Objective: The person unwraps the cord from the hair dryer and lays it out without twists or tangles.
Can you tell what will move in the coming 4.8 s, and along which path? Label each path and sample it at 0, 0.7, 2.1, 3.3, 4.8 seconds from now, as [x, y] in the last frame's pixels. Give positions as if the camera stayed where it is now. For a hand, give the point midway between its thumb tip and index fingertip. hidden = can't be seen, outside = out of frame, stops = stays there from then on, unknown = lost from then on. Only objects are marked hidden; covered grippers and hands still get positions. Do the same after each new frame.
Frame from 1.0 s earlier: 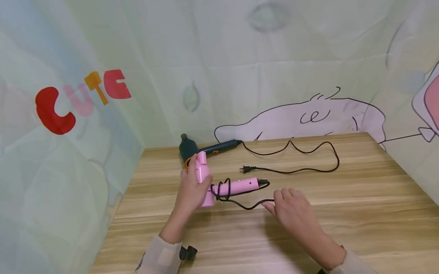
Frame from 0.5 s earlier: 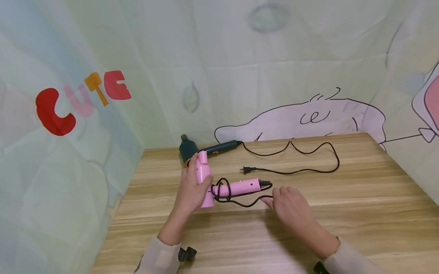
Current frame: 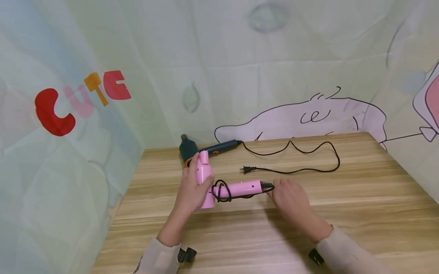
black power cord of the pink hair dryer: [247, 197] [251, 183] [246, 179] [245, 220] [255, 204]
right hand: [264, 191] [262, 174] [263, 155] [258, 194] [269, 178]

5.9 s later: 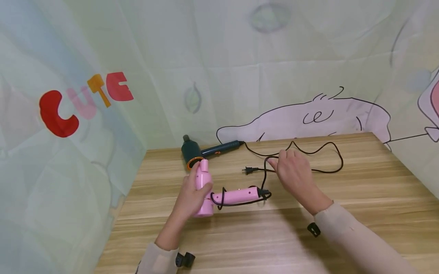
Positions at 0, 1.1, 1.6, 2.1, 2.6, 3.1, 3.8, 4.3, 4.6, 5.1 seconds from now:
pink hair dryer: [213, 197] [212, 201] [212, 201] [207, 195] [204, 192] stops
black power cord of the pink hair dryer: [263, 190] [267, 181] [263, 179] [264, 191] [253, 211] [257, 213] [261, 209] [263, 204] stops
left hand: [197, 171] [199, 175] [197, 175] [191, 170] [186, 169] stops
right hand: [268, 163] [272, 144] [275, 142] [274, 165] [273, 180] [285, 181] [312, 187] [329, 187] [334, 189] [335, 194]

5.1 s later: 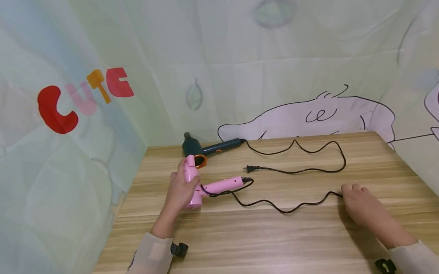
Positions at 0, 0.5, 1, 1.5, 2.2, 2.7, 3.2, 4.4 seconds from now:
black power cord of the pink hair dryer: [265, 201] [265, 201] [266, 202] [267, 202] [259, 205] [256, 204] [256, 202] [261, 172]
right hand: [337, 194] [335, 193] [317, 188] [267, 194] [256, 201] [251, 202] [249, 202] [255, 175]

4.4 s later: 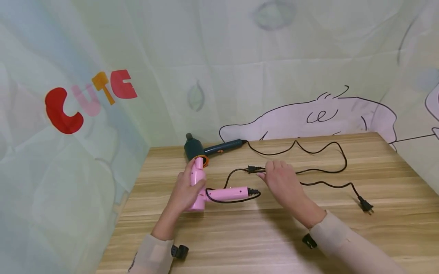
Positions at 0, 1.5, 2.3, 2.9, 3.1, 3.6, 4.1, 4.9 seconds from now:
pink hair dryer: [207, 193] [204, 191] [201, 189] [198, 189] [197, 189] [193, 190] [191, 190] [178, 194]
black power cord of the pink hair dryer: [262, 172] [266, 191] [262, 219] [269, 222] [271, 220] [280, 212] [286, 201] [302, 190]
left hand: [192, 168] [186, 166] [183, 165] [180, 166] [179, 165] [175, 166] [172, 167] [161, 171]
right hand: [256, 175] [262, 193] [261, 219] [271, 224] [275, 223] [286, 210] [293, 198] [311, 189]

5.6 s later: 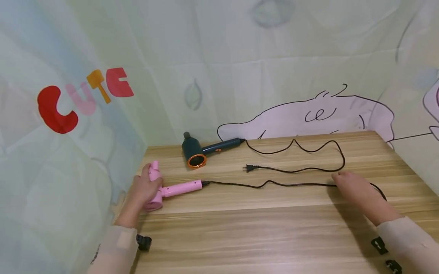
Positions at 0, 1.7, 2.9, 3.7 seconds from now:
black power cord of the pink hair dryer: [302, 184] [306, 176] [300, 176] hidden
right hand: [327, 182] [376, 242] [272, 254] unknown

